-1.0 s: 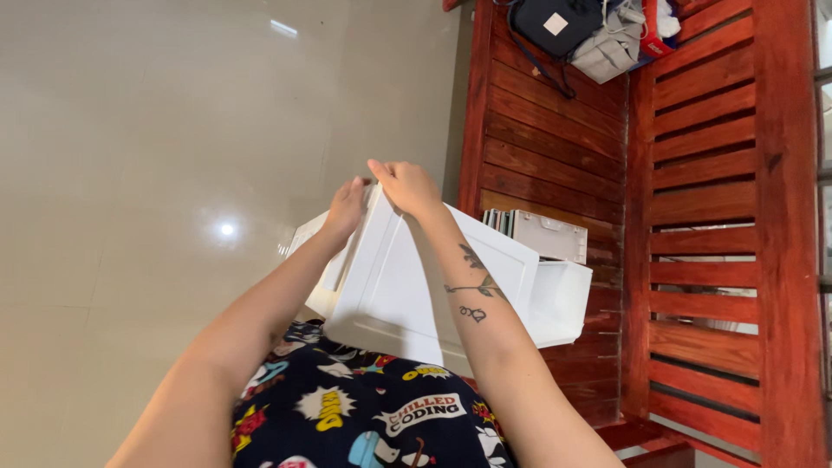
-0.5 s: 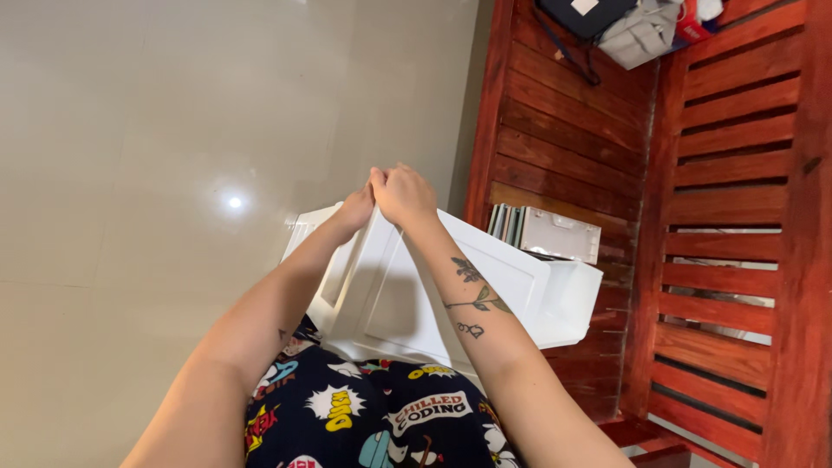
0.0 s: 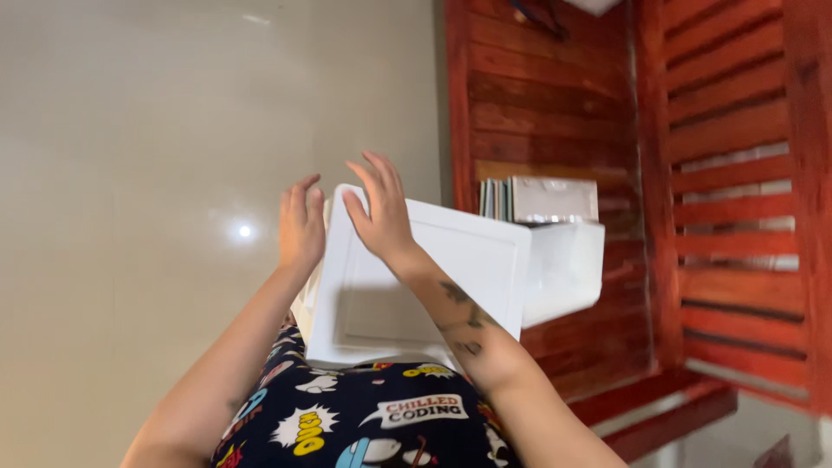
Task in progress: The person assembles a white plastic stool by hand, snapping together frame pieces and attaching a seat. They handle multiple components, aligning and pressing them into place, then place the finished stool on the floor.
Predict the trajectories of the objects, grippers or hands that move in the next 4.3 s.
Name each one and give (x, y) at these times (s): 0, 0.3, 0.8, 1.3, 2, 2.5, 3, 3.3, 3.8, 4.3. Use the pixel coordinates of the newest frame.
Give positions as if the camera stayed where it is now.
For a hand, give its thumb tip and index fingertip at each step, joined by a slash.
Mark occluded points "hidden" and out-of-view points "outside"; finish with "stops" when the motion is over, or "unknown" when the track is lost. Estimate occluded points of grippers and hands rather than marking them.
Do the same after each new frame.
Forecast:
white plastic frame with flat rectangular top: (419, 279) (421, 297) (414, 309) (432, 301) (419, 263) stops
white plastic drawer bin: (562, 270) (562, 270) (562, 270) (562, 270) (562, 270) (557, 258) (554, 261) (561, 259) (550, 266) (586, 244)
left hand: (318, 196)/(317, 180) (360, 271)/(334, 216) (349, 307)/(305, 258) (425, 344)/(429, 299) (537, 334)/(555, 322) (537, 322)/(544, 302) (518, 325)/(520, 305) (523, 334)/(522, 316) (527, 334)/(523, 319) (533, 313)/(506, 289)
right hand: (347, 194)/(354, 166) (456, 282)/(475, 251) (468, 303)/(479, 271) (431, 311)/(446, 277) (541, 314)/(559, 298) (511, 306)/(516, 292) (515, 305)/(512, 298) (517, 301)/(517, 289) (517, 312)/(517, 295) (540, 310)/(539, 283)

